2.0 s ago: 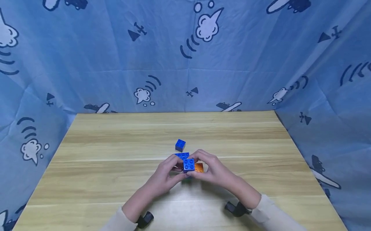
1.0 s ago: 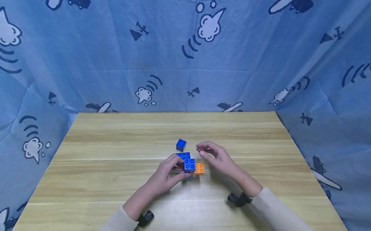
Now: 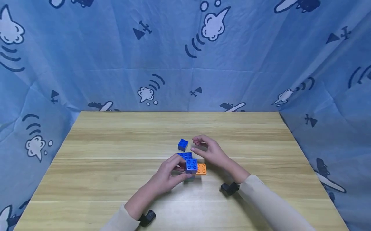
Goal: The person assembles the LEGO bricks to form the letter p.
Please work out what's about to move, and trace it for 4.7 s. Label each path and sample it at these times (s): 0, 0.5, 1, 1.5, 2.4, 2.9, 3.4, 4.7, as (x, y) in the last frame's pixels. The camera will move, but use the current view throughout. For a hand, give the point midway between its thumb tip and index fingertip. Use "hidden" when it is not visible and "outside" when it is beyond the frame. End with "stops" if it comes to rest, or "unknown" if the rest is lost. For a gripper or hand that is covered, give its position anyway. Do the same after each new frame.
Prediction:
small blue square brick: (183, 145) (183, 145) (183, 145) (183, 144) (183, 144) (184, 145) (188, 144) (204, 151)
right hand: (198, 144) (195, 143) (192, 144) (190, 145) (190, 146) (191, 145) (196, 144) (211, 152)

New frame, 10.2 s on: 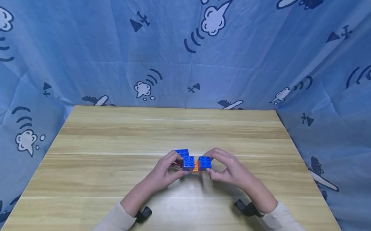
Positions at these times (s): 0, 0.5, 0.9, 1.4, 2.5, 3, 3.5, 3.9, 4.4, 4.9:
right hand: (211, 165) (210, 164) (211, 161) (213, 149) (195, 150) (189, 155) (187, 158) (187, 158) (189, 159) (192, 154)

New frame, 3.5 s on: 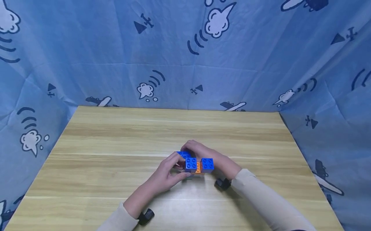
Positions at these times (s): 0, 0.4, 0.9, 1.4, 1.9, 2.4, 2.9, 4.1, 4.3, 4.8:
long blue rectangular brick: (184, 155) (184, 155) (185, 155) (190, 153) (197, 150) (203, 146) (208, 144) (199, 157) (198, 159) (198, 161)
right hand: (190, 160) (189, 159) (191, 160) (195, 155) (202, 151) (209, 147) (213, 145) (206, 159) (204, 161) (203, 163)

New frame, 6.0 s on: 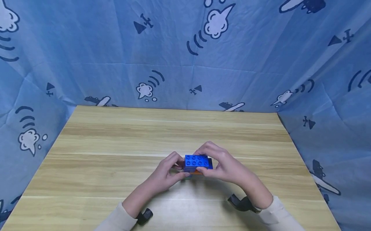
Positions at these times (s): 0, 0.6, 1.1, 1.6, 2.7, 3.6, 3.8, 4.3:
small blue square brick: (210, 164) (210, 164) (210, 165) (209, 165) (210, 165) (205, 157) (204, 154) (200, 150)
long blue rectangular brick: (197, 161) (197, 161) (196, 161) (196, 161) (197, 161) (196, 147) (194, 144) (190, 140)
green, blue and orange brick assembly: (192, 171) (192, 172) (192, 171) (193, 171) (193, 172) (190, 167) (189, 166) (186, 161)
left hand: (194, 170) (193, 170) (193, 170) (194, 170) (195, 167) (193, 157) (192, 155) (190, 151)
right hand: (202, 164) (202, 164) (205, 160) (214, 164) (215, 166) (213, 157) (212, 154) (207, 150)

